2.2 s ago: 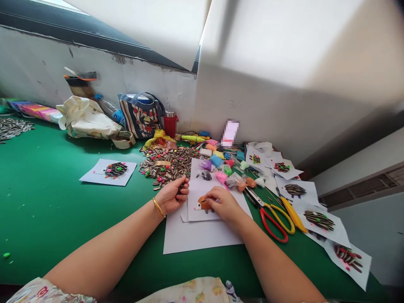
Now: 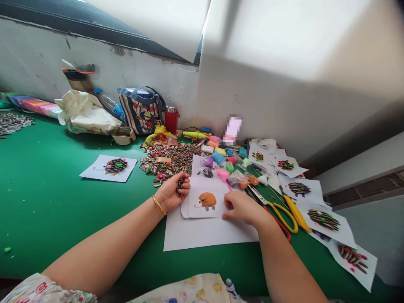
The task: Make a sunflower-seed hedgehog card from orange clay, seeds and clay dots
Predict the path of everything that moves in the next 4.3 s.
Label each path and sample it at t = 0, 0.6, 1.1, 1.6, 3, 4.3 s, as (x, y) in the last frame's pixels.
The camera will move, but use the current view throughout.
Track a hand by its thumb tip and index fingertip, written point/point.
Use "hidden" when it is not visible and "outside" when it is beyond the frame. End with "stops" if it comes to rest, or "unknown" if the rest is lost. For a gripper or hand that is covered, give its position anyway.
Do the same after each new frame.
left hand: (184, 172)/(186, 175) (176, 170)/(185, 170) (173, 169)/(184, 169) (170, 168)/(182, 168) (174, 169)/(185, 171) (174, 169)/(185, 171)
right hand: (224, 217)/(230, 209) (195, 193)/(193, 193) (182, 191)/(184, 193) (205, 166)/(200, 156) (209, 200)/(206, 203) (206, 200)/(204, 202)

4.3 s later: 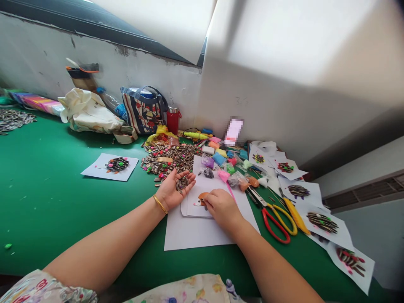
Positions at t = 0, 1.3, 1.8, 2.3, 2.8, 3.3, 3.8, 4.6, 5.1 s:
handful of sunflower seeds: (182, 183) (189, 188) (187, 189) (186, 188) hidden hidden hidden hidden hidden
striped sunflower seed: hidden (188, 196) (204, 188) (214, 185) (203, 193) (199, 197) stops
left hand: (175, 169)/(186, 171) (183, 172)/(196, 176) (187, 174)/(193, 177) (193, 177)/(192, 183) (198, 181)/(197, 186) (195, 196)/(193, 197) (196, 196)/(191, 199) (196, 197)/(190, 199) (198, 191)/(190, 193)
right hand: (206, 200)/(204, 203) (188, 200)/(188, 199) (209, 187)/(207, 191) (217, 185)/(218, 189) (206, 191)/(203, 194) (204, 194)/(202, 196) (204, 195)/(202, 196) (203, 196)/(201, 199) (207, 191)/(203, 193)

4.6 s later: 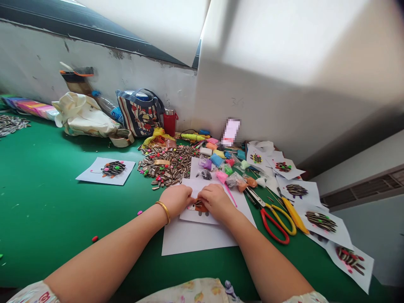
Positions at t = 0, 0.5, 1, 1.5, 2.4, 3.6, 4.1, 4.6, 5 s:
left hand: (194, 199)/(188, 201) (195, 193)/(188, 195) (189, 175)/(198, 191) (194, 178)/(201, 201) (197, 185)/(195, 196) (188, 197)/(195, 194) (188, 197)/(194, 195) (186, 205)/(195, 198) (187, 207)/(194, 201)
right hand: (201, 198)/(199, 201) (205, 193)/(201, 196) (204, 191)/(197, 188) (200, 195)/(196, 195) (204, 190)/(202, 192) (202, 193)/(200, 195) stops

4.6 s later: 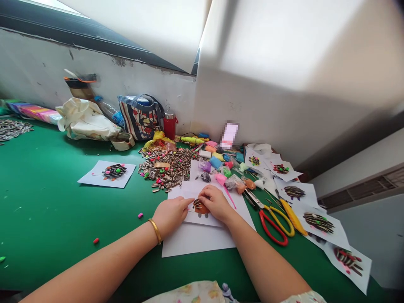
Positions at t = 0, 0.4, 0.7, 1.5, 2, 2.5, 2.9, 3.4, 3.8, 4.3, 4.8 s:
handful of sunflower seeds: hidden hidden hidden hidden hidden hidden (184, 191) (187, 197) (186, 199) stops
left hand: (186, 207)/(194, 201) (187, 209)/(194, 204) (187, 210)/(194, 205) (187, 209)/(195, 204) (187, 209)/(194, 205) (185, 184)/(189, 189) (179, 176)/(193, 178) (181, 179)/(198, 183) (182, 180)/(199, 185) (184, 181)/(199, 186) (194, 187)/(198, 191)
right hand: (201, 197)/(199, 200) (200, 198)/(198, 200) (201, 198)/(197, 201) (201, 198)/(197, 200) (200, 198)/(197, 201) (215, 197)/(214, 195) (220, 188)/(214, 187) (200, 197)/(196, 191) (199, 199)/(195, 197) (203, 196)/(199, 197) (205, 194)/(203, 197)

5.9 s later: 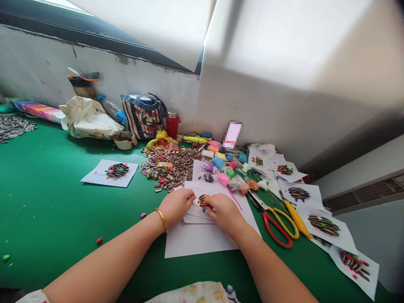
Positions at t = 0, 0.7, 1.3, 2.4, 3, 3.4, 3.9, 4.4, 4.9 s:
handful of sunflower seeds: hidden hidden hidden (189, 202) (192, 210) (192, 211) (192, 210) hidden hidden
striped sunflower seed: hidden hidden hidden hidden hidden (196, 213) (201, 203) (203, 198) (211, 190)
left hand: (195, 197)/(195, 200) (195, 206)/(202, 207) (197, 208)/(202, 209) (192, 182)/(204, 193) (196, 186)/(208, 207) (199, 189)/(207, 212) (204, 198)/(204, 206) (205, 196)/(200, 203) (198, 185)/(199, 189)
right hand: (208, 207)/(205, 207) (207, 205)/(205, 207) (207, 205)/(205, 207) (209, 200)/(205, 201) (201, 208)/(200, 211) (199, 212)/(201, 217) (205, 201)/(205, 205) (203, 202)/(205, 203) (214, 192)/(208, 190)

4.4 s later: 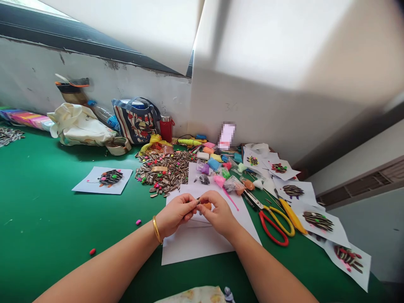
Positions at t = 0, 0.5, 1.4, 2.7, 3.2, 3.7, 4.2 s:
striped sunflower seed: (199, 202) (207, 193) (200, 198) stops
left hand: (200, 200)/(196, 207) (193, 189)/(195, 193) (193, 200)/(197, 198) (194, 201)/(197, 200) (194, 200)/(198, 199) (194, 201)/(198, 200) (186, 183)/(194, 186)
right hand: (199, 206)/(200, 207) (210, 194)/(204, 193) (205, 195)/(202, 198) (204, 196)/(201, 199) (207, 195)/(203, 195) (205, 196)/(202, 198) (208, 193)/(201, 191)

